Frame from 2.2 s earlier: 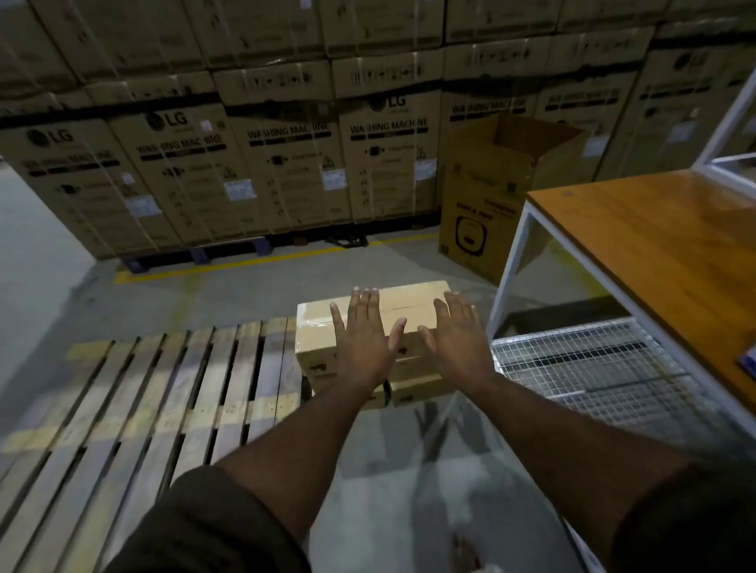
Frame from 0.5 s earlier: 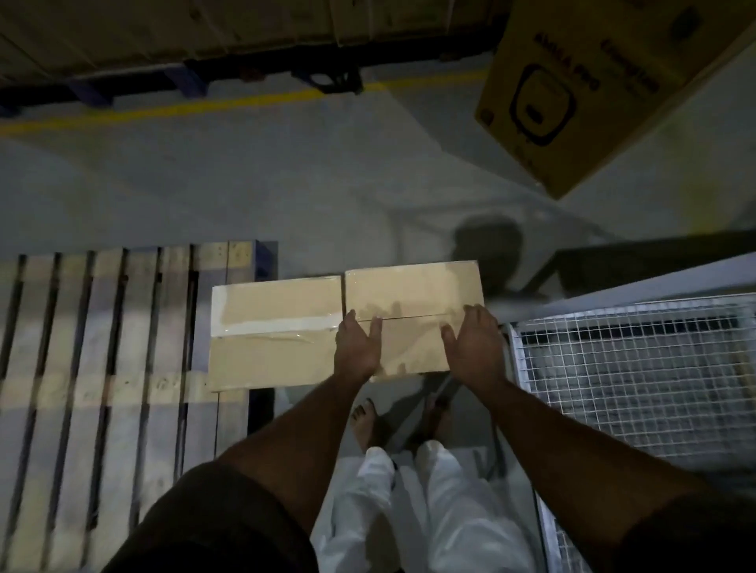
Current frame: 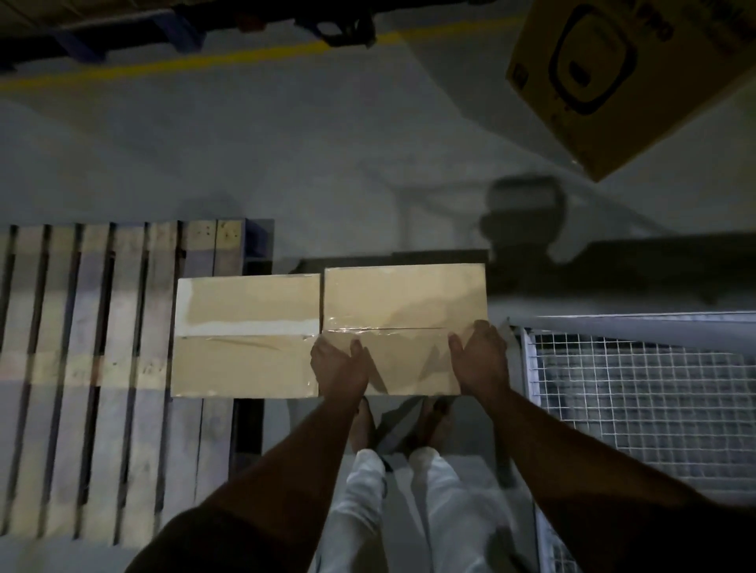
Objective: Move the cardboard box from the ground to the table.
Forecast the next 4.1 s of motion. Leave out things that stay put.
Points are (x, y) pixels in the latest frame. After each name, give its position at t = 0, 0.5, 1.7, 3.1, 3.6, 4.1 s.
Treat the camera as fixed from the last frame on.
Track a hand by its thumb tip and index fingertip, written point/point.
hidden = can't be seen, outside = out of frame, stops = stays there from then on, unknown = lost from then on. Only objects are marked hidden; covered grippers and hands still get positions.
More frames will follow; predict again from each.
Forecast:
left hand: (355, 341)/(326, 339) (353, 332)/(336, 353) unknown
right hand: (451, 332)/(475, 326) (461, 304)/(497, 293) unknown

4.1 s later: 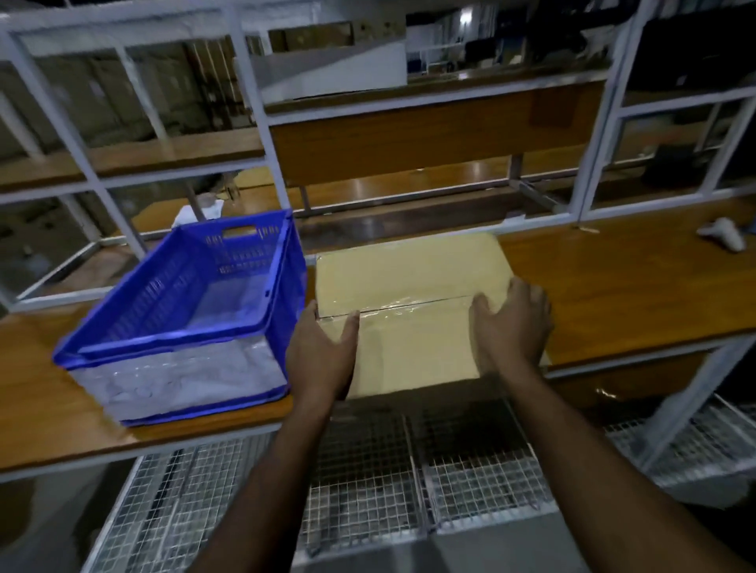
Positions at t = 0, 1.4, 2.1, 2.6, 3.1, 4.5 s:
taped cardboard box with torn side: (419, 321) (413, 308) (412, 302) (410, 298) (410, 298) (414, 275)
left hand: (354, 309)/(319, 301) (385, 267)/(358, 249) (376, 258)/(357, 242) (388, 281)/(373, 259) (372, 268)/(327, 261) (372, 235)/(358, 222)
right hand: (480, 292)/(511, 281) (418, 255)/(437, 236) (388, 271)/(402, 251) (402, 275)/(401, 250) (427, 255)/(458, 238) (417, 223)/(424, 220)

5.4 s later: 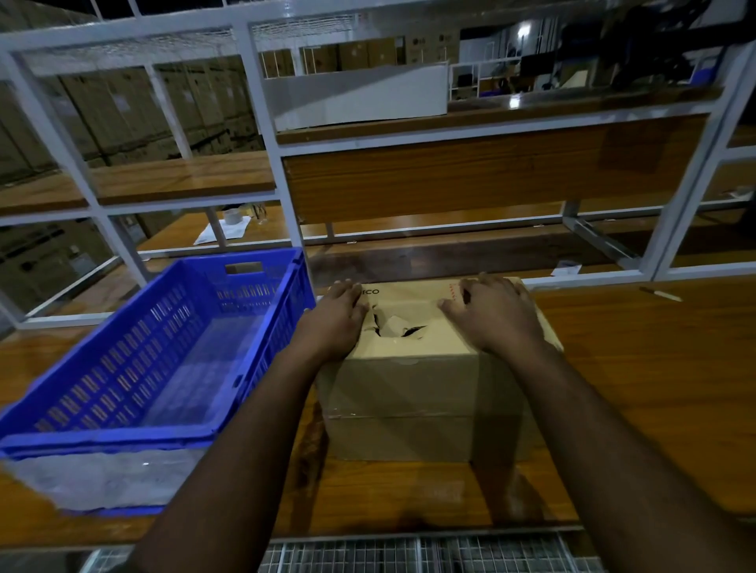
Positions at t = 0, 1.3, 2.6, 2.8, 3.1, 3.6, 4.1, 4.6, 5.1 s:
taped cardboard box with torn side: (431, 366) (429, 374) (428, 375) (431, 374) (428, 372) (430, 374) (431, 376) (429, 337) (427, 352)
left hand: (365, 300)/(359, 281) (344, 314)/(328, 318) (399, 344)/(395, 320) (398, 335)/(393, 328) (405, 333)/(377, 311) (381, 326)/(343, 303) (383, 328)/(332, 307) (371, 307)/(298, 271) (383, 303)/(357, 275)
right hand: (441, 297)/(461, 283) (492, 298)/(522, 305) (403, 345)/(395, 322) (403, 337)/(404, 313) (414, 327)/(428, 303) (429, 322)/(451, 301) (446, 321)/(487, 307) (471, 285)/(541, 251) (454, 292)/(471, 275)

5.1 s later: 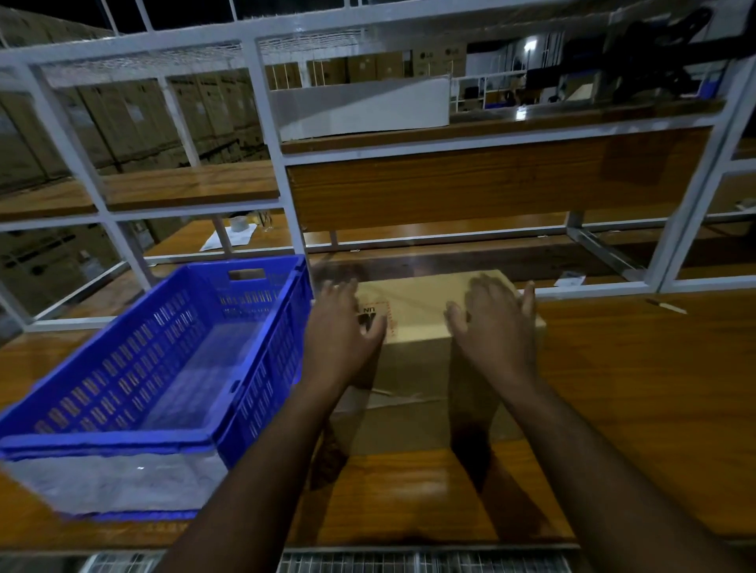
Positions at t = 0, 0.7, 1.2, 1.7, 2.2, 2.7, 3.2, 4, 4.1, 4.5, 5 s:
taped cardboard box with torn side: (425, 360) (424, 355) (425, 355) (426, 355) (423, 357) (448, 328) (419, 338) (409, 335) (409, 336) (411, 338) (407, 332)
left hand: (381, 310)/(356, 282) (401, 312)/(397, 289) (390, 305)/(375, 279) (380, 307)/(361, 279) (382, 321)/(356, 294) (386, 353)/(348, 309) (352, 294)/(317, 253) (382, 306)/(359, 280) (382, 304)/(359, 279) (377, 343)/(317, 290) (364, 394)/(353, 377)
right hand: (452, 301)/(471, 284) (405, 308)/(402, 298) (404, 302)/(416, 281) (438, 291)/(459, 291) (495, 323)/(549, 307) (438, 246)/(496, 199) (353, 290)/(361, 265) (425, 279)/(438, 267) (427, 275)/(439, 267) (456, 310)/(505, 273) (457, 365)/(474, 361)

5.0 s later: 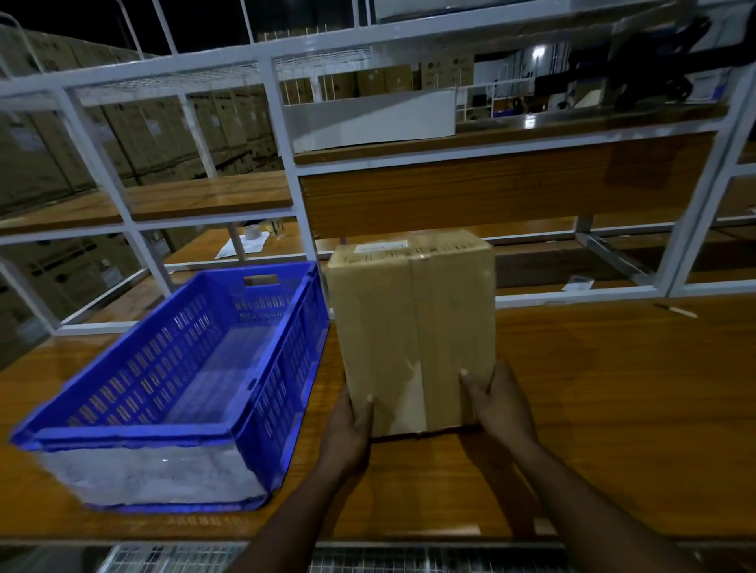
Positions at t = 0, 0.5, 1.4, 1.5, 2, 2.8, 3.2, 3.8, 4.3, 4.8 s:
taped cardboard box with torn side: (415, 334) (422, 335) (415, 317) (415, 316) (414, 315) (416, 320) (391, 265) (185, 217) (158, 257) (205, 298)
left hand: (374, 393)/(363, 377) (341, 303)/(343, 300) (391, 286)/(368, 248) (392, 291)/(372, 260) (392, 281)/(371, 252) (363, 300)/(354, 296) (313, 242)/(302, 233) (72, 174)/(79, 167) (104, 238)/(103, 222) (167, 300)/(154, 268)
right hand: (463, 365)/(481, 362) (491, 274)/(505, 262) (402, 269)/(414, 254) (401, 268)/(410, 261) (408, 257)/(413, 254) (449, 301)/(480, 280) (431, 235)/(480, 196) (243, 198)/(283, 138) (206, 258)/(231, 205) (253, 297)/(264, 265)

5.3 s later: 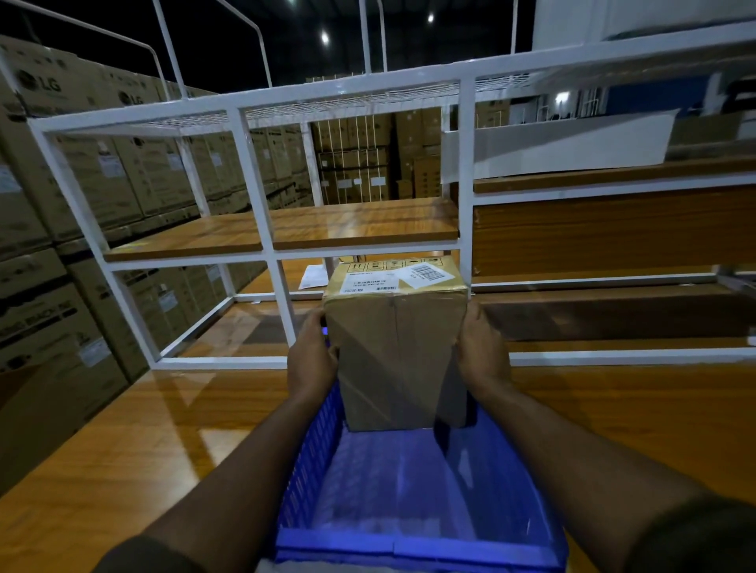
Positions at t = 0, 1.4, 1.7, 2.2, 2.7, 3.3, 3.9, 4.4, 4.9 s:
left hand: (341, 338)/(333, 312) (339, 380)/(309, 366) (258, 514)/(219, 502) outside unknown
right hand: (455, 343)/(464, 309) (353, 380)/(361, 357) (283, 502)/(284, 459) outside unknown

